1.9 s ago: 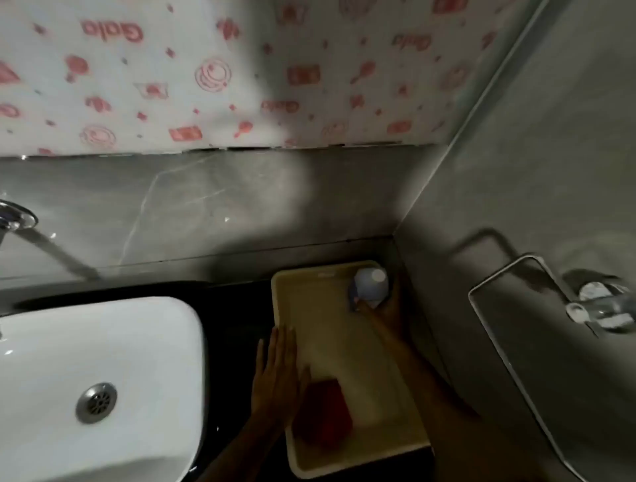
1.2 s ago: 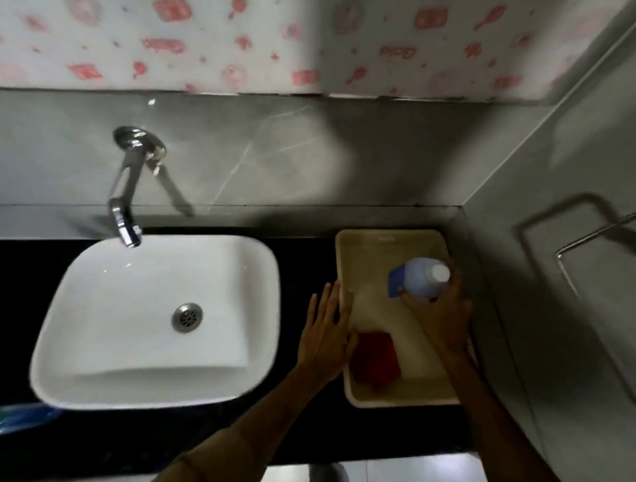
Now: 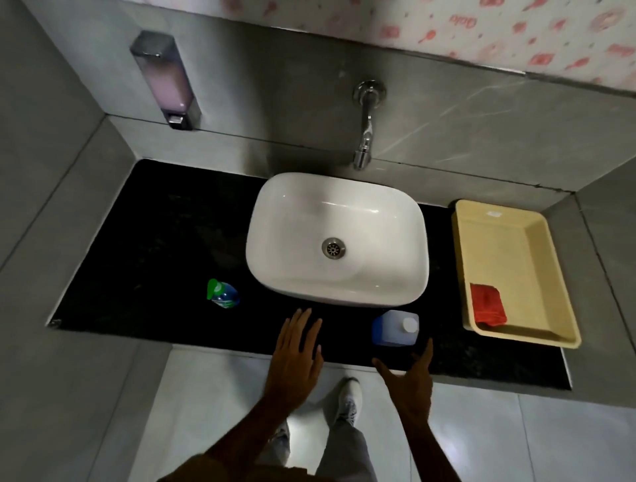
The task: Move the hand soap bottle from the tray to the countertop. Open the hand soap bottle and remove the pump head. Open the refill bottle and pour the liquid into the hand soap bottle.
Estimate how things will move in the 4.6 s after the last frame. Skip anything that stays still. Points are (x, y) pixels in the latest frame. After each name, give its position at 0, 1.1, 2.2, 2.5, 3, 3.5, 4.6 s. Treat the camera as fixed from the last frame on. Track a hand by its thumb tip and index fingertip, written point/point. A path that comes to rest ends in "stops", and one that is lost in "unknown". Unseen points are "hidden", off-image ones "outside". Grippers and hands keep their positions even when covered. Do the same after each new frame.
Dettol hand soap bottle: (226, 296) (295, 324) stops
green pump head with tube: (214, 289) (285, 320) (292, 317) (293, 317) (275, 304) (237, 295) (247, 300)
left hand: (319, 347)/(319, 320) (278, 324)/(287, 309) (298, 327)/(284, 310) (294, 328)/(295, 307) (285, 309)/(272, 298) (247, 299)/(237, 293) (385, 337)/(385, 316)
right hand: (374, 362)/(428, 341) (284, 331)/(286, 313) (291, 331)/(298, 312) (289, 330)/(295, 310) (287, 333)/(294, 313) (291, 335)/(303, 304) (397, 351)/(421, 317)

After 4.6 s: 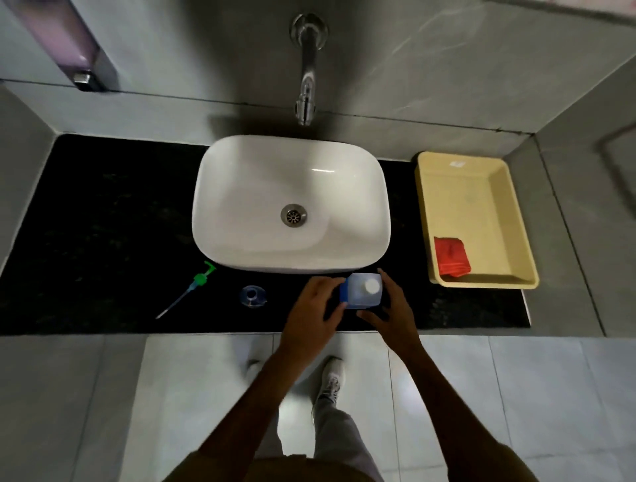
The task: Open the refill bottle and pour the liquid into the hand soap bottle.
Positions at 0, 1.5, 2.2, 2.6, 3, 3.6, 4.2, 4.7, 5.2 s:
translucent refill bottle of blue soap: (361, 291) (360, 293) (366, 295) (366, 291) (367, 292) (360, 293) (356, 291) (358, 287) (418, 75)
Dettol hand soap bottle: (253, 296) (253, 296) (253, 296) (253, 296) (253, 296) (253, 296) (253, 296) (249, 290) (259, 133)
small white bottle cap: (372, 286) (375, 289) (371, 289) (376, 289) (373, 285) (314, 302) (308, 303) stops
left hand: (341, 302)/(340, 280) (378, 296)/(363, 283) (367, 295)/(367, 277) (391, 292)/(366, 273) (381, 288)/(366, 273) (315, 306)/(309, 298) (251, 323)/(222, 292) (262, 302)/(250, 282) (271, 157)/(262, 107)
right hand: (359, 313)/(381, 276) (369, 300)/(371, 279) (365, 305)/(370, 277) (367, 302)/(371, 276) (365, 306)/(369, 276) (343, 313)/(373, 274) (333, 305)/(364, 277) (335, 300)/(365, 268) (365, 132)/(442, 6)

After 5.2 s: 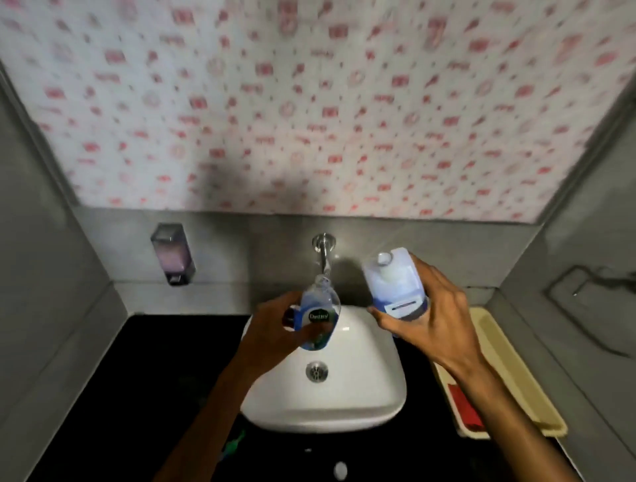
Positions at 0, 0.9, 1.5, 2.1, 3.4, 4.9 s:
translucent refill bottle of blue soap: (396, 286) (388, 219) (382, 218) (388, 219) (402, 223) (411, 228)
Dettol hand soap bottle: (318, 315) (332, 258) (330, 263) (335, 268) (345, 276) (354, 278)
left hand: (324, 327)/(320, 303) (340, 261)/(328, 241) (336, 265)/(324, 247) (340, 268)/(327, 250) (353, 278)/(337, 257) (359, 280)/(343, 262)
right hand: (376, 314)/(399, 258) (376, 252)/(402, 178) (377, 250)/(391, 177) (383, 252)/(397, 177) (396, 257)/(408, 172) (407, 264)/(417, 179)

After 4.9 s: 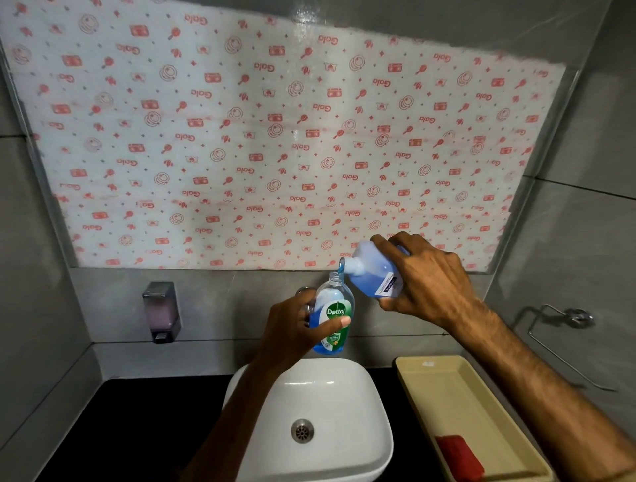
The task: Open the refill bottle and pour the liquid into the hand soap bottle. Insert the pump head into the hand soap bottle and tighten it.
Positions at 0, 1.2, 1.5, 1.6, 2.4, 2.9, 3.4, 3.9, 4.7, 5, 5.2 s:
translucent refill bottle of blue soap: (375, 271) (377, 270) (377, 270) (377, 271) (375, 273) (373, 357) outside outside stops
Dettol hand soap bottle: (333, 316) (334, 316) (335, 316) (335, 316) (332, 317) (312, 390) outside outside outside stops
left hand: (337, 318)/(324, 303) (339, 317)/(323, 301) (340, 317)/(325, 301) (340, 318)/(325, 301) (339, 322)/(325, 305) (325, 408)/(314, 375) outside outside outside outside outside
right hand: (374, 300)/(376, 234) (375, 300)/(377, 233) (376, 300)/(379, 235) (376, 300)/(379, 235) (379, 301)/(381, 238) (363, 387)/(377, 335) outside outside outside stops

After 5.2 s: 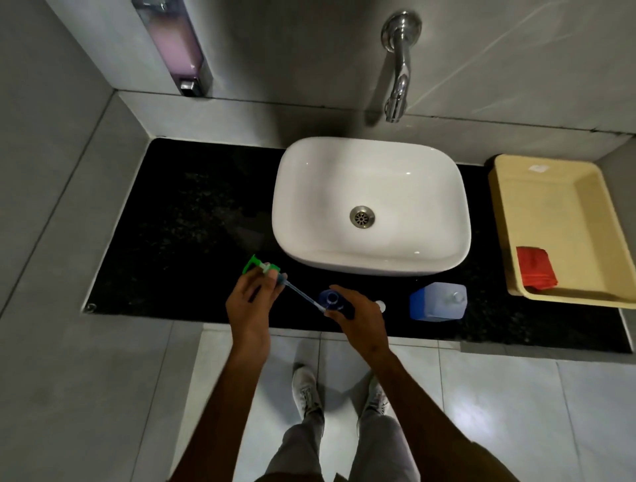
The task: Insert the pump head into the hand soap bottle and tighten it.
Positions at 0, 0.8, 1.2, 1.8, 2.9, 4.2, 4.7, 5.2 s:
green pump head with tube: (268, 269) (332, 297) (337, 294) (334, 300) (334, 300) (331, 294) (334, 297) (323, 295)
left hand: (272, 274)/(269, 268) (340, 306)/(330, 289) (329, 305)/(329, 285) (332, 304)/(329, 289) (331, 303)/(332, 289) (332, 308)/(319, 275) (340, 299)/(326, 312) (308, 326)/(298, 292)

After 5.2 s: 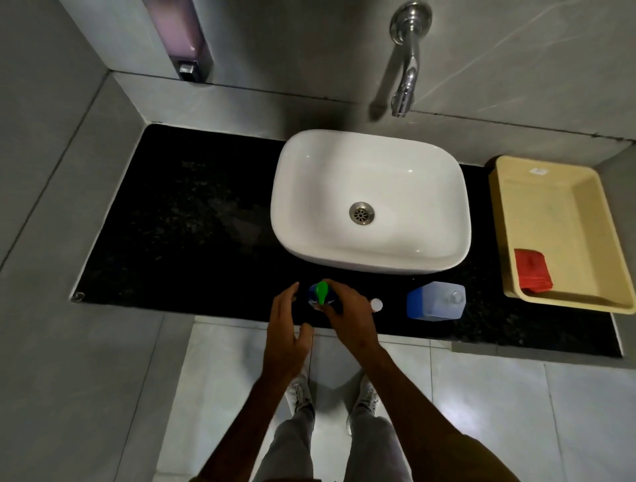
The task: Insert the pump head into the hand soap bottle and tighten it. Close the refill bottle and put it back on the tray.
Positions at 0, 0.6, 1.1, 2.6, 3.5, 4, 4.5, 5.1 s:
translucent refill bottle of blue soap: (436, 301) (436, 301) (436, 301) (460, 305) (448, 302) (454, 303) (446, 305) (580, 259)
Dettol hand soap bottle: (323, 297) (263, 277) stops
green pump head with tube: (322, 291) (256, 266) stops
small white bottle cap: (376, 305) (376, 305) (376, 305) (452, 297) (457, 296) (456, 297) (450, 297) (603, 259)
left hand: (306, 322)/(297, 286) (253, 298)/(244, 264) (314, 325)/(308, 297) (461, 310)/(466, 290) (477, 300)/(459, 287) (480, 298)/(459, 291) (461, 311)/(456, 284) (551, 256)/(543, 234)
right hand: (319, 305)/(324, 282) (258, 280)/(264, 256) (358, 353)/(358, 336) (468, 298)/(472, 271) (454, 317)/(456, 283) (457, 312)/(456, 288) (433, 316)/(457, 282) (560, 266)/(615, 243)

